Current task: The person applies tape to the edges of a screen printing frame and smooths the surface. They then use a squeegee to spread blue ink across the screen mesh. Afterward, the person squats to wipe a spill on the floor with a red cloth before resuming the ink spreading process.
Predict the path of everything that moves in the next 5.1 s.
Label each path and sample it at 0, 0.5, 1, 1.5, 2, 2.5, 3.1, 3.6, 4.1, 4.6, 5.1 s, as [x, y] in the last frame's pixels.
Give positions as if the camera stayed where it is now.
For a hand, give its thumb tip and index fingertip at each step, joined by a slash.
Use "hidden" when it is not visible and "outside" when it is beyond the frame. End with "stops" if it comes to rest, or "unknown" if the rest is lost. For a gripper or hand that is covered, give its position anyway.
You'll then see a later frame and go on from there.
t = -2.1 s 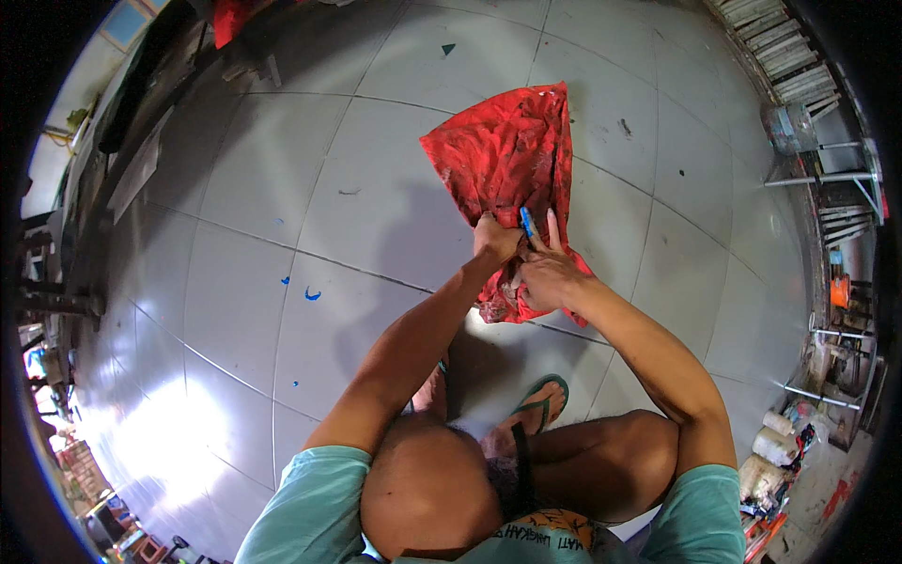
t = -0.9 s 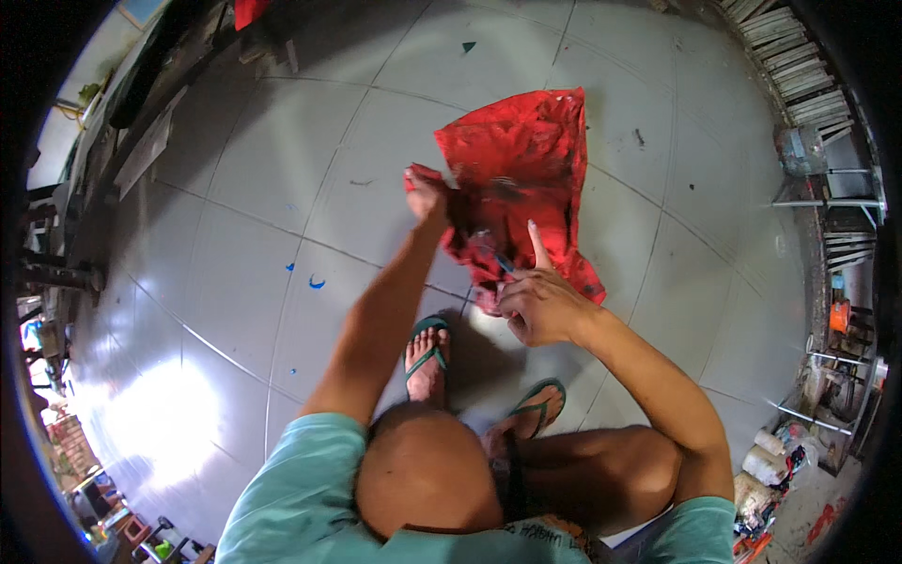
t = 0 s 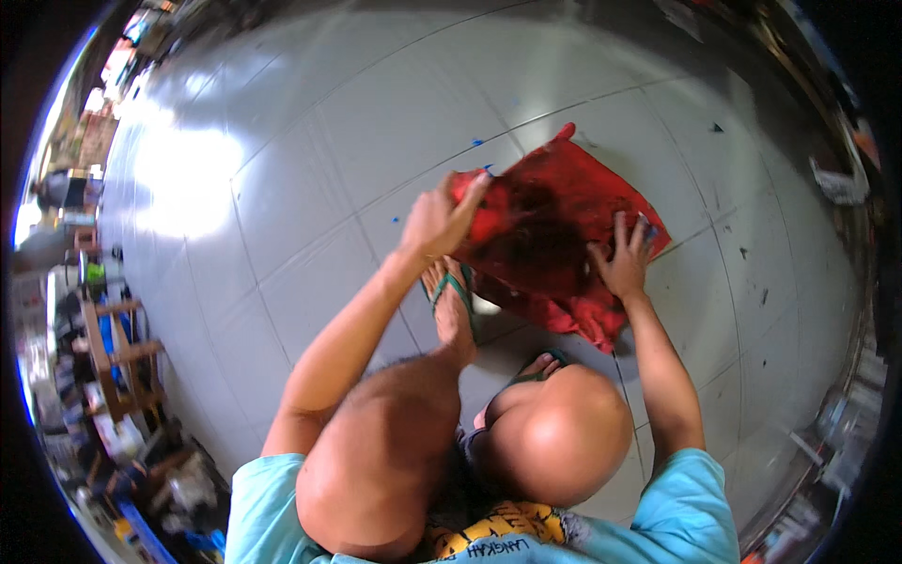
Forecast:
red cloth rag: [557, 233] [484, 231] [476, 170] [475, 147] [424, 178] [435, 246] [416, 111] [454, 118] [482, 88] [518, 79] [431, 102]
left hand: [486, 183]/[468, 186] [452, 293]/[401, 248] [458, 187]/[410, 144] [455, 172]/[461, 113] [415, 194]/[412, 177] [382, 291]/[394, 286] [275, 267]/[285, 269] [313, 264]/[321, 266] [280, 279]/[289, 279] [278, 291]/[290, 291] [278, 293]/[292, 290]
right hand: [596, 246]/[624, 216] [506, 261]/[563, 220] [509, 174]/[550, 127] [472, 151]/[472, 111] [436, 178]/[443, 153] [433, 290]/[424, 260] [392, 139]/[399, 123] [438, 147]/[447, 129] [469, 114]/[478, 101] [494, 87]/[510, 78] [420, 125]/[429, 114]

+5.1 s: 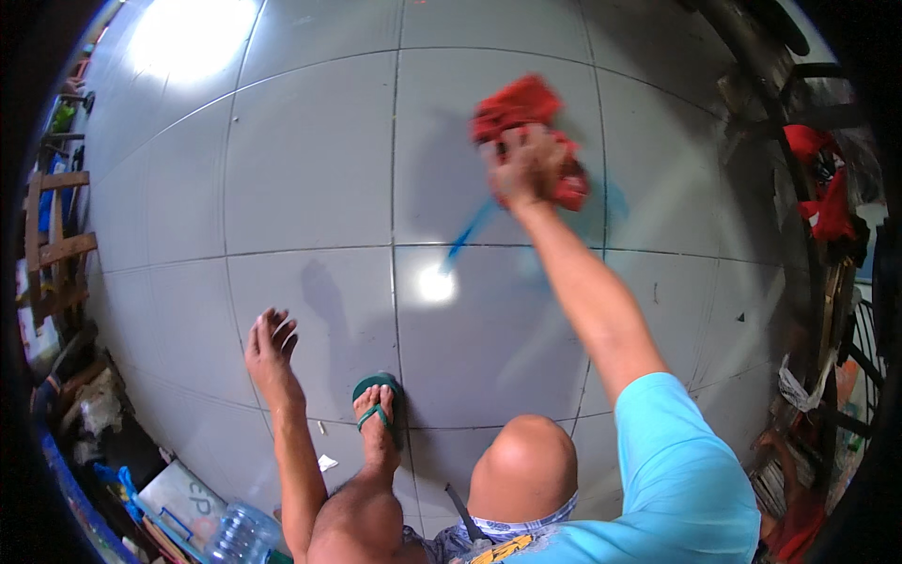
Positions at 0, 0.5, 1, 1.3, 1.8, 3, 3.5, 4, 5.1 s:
red cloth rag: [527, 137] [593, 159] [633, 200] [460, 182] [543, 167] [623, 375] [541, 344] [551, 335] [528, 331]
left hand: [253, 316]/[268, 307] [229, 359]/[242, 347] [235, 343]/[248, 332] [240, 331]/[254, 316] [248, 386]/[258, 374] [533, 335]/[528, 318] [527, 308]/[552, 313] [535, 307]/[512, 317] [534, 329]/[519, 318]
right hand: [499, 155]/[516, 147] [555, 152]/[577, 148] [601, 194]/[621, 188] [440, 218]/[451, 194] [499, 174]/[520, 161] [598, 382]/[620, 373] [499, 463]/[533, 435] [481, 432]/[507, 406] [514, 403]/[519, 388]

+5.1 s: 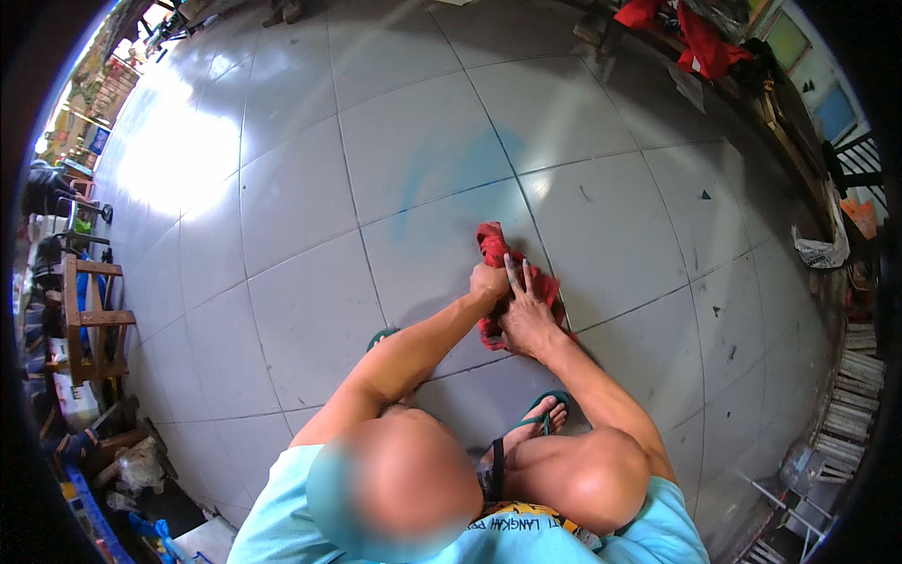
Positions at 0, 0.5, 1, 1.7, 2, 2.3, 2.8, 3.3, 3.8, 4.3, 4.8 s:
red cloth rag: [513, 282] [516, 243] [519, 272] [518, 249] [506, 222] [531, 253] [519, 228] [523, 256] [577, 272] hidden hidden
left hand: [515, 275]/[503, 276] [489, 218]/[507, 226] [514, 257]/[513, 270] [516, 237]/[508, 238] [495, 219]/[499, 215] [533, 272]/[518, 240] [501, 224]/[510, 222] [507, 260]/[499, 240] [527, 289]/[525, 282] [436, 178]/[423, 176] [169, 151]/[199, 167]
right hand: [512, 330]/[514, 318] [518, 314]/[525, 311] [500, 310]/[499, 304] [509, 306]/[516, 295] [495, 323]/[508, 322] [493, 349]/[499, 340] [540, 284]/[545, 260] [508, 322]/[512, 301] [518, 313]/[555, 275] [627, 504]/[640, 503] [802, 402]/[840, 245]

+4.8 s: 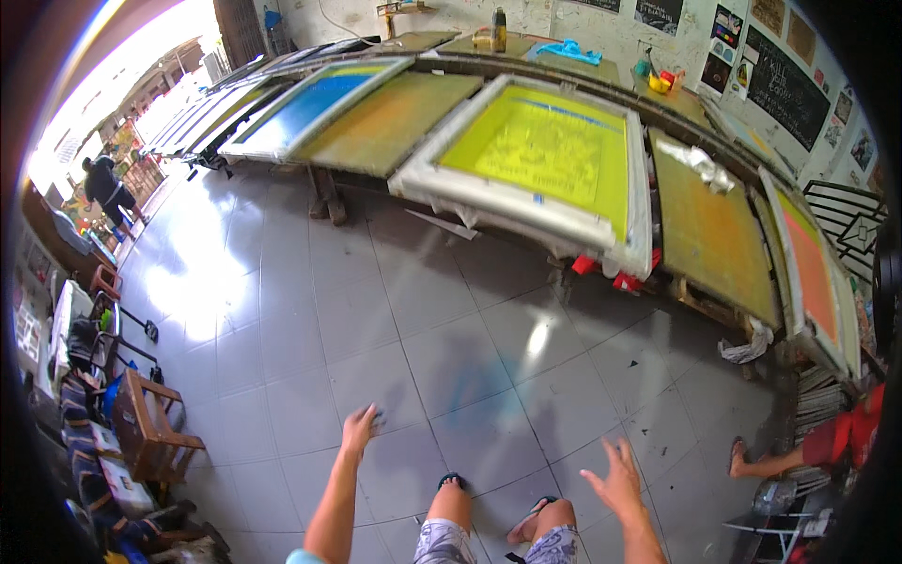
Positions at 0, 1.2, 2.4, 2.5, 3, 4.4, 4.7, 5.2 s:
aluminium-handled squeegee: [496, 206] [509, 226] [570, 143] [569, 147] [508, 284] [563, 151] [560, 129] [570, 139]
left hand: [374, 406]/[376, 406] [452, 166]/[455, 146] [526, 103]/[527, 98] [524, 107]/[527, 100] [432, 219]/[459, 192] [512, 112]/[522, 103] [516, 93]/[517, 88] [524, 98]/[530, 93]
right hand: [585, 475]/[609, 440] [586, 212]/[593, 196] [617, 133]/[617, 127] [618, 135]/[618, 130] [602, 251]/[599, 250] [614, 136]/[610, 128] [607, 118]/[608, 111] [615, 127]/[615, 122]

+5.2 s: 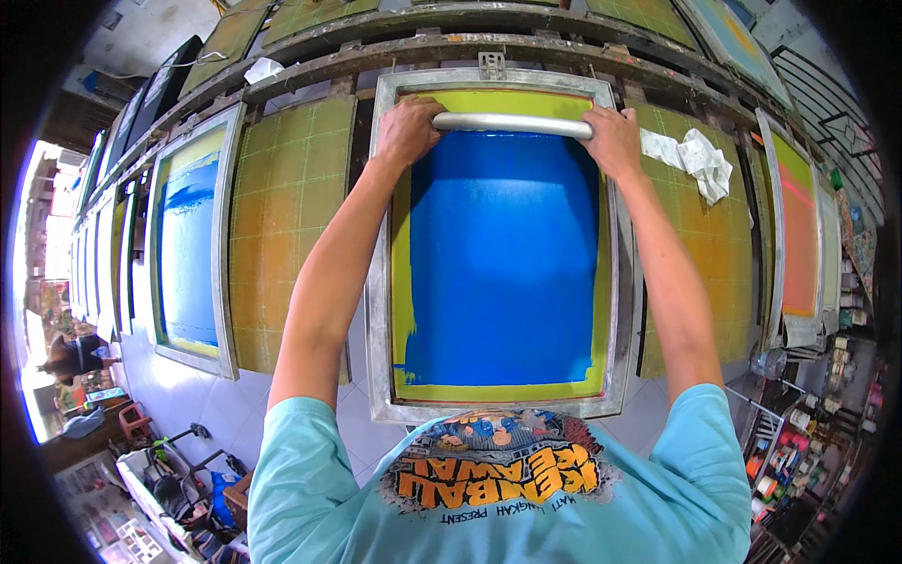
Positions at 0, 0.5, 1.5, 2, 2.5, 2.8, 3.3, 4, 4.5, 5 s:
aluminium-handled squeegee: [510, 125] [498, 325] [502, 165] [505, 387] [502, 365] [502, 242] [506, 184] [500, 404] [501, 186] [503, 297]
left hand: [435, 127]/[442, 112] [419, 344]/[432, 319] [417, 175]/[427, 153] [428, 413]/[435, 387] [423, 384]/[435, 358] [417, 268]/[431, 236] [416, 207]/[412, 174] [430, 423]/[439, 397] [411, 196]/[429, 172] [401, 304]/[411, 277]
right hand: [582, 134]/[581, 124] [590, 335]/[579, 321] [583, 175]/[579, 163] [587, 393]/[583, 387] [577, 369]/[574, 362] [585, 252]/[579, 240] [600, 221]/[598, 194] [578, 403]/[575, 402] [580, 193]/[579, 176] [598, 311]/[592, 294]

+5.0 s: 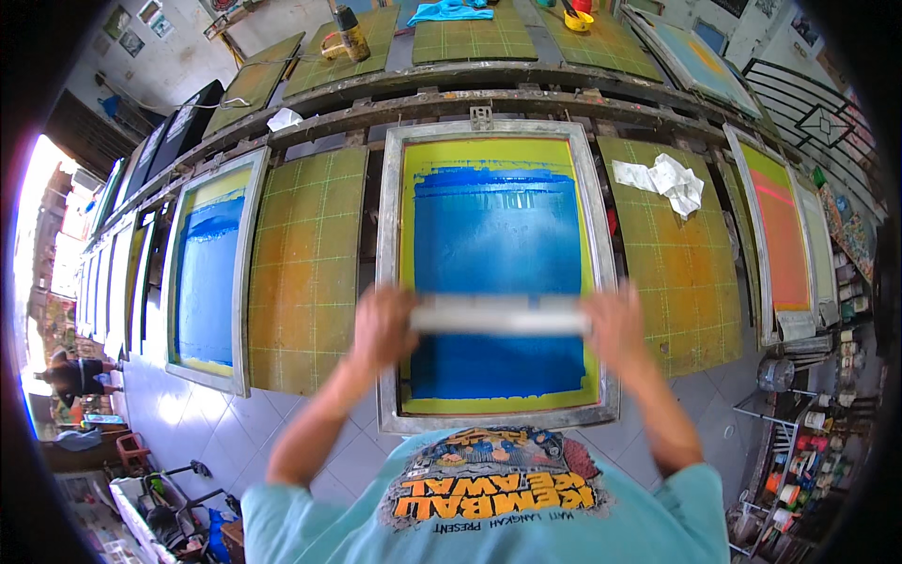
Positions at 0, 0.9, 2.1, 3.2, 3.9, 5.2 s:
aluminium-handled squeegee: [500, 316] [501, 404] [372, 543] outside [221, 517] [146, 405]
screen printing frame with yellow mesh and blue ink: [498, 268] [499, 267] [273, 451] [231, 529] [175, 443] [160, 330]
left hand: [411, 325]/[420, 299] [371, 387]/[377, 404] outside/[261, 555] outside [169, 523]/[181, 517] [121, 365]/[126, 380]
right hand: [584, 321]/[577, 306] [621, 364]/[623, 367] [397, 503]/[407, 454] [257, 555]/[269, 525] [199, 468]/[218, 455] [156, 395]/[171, 395]

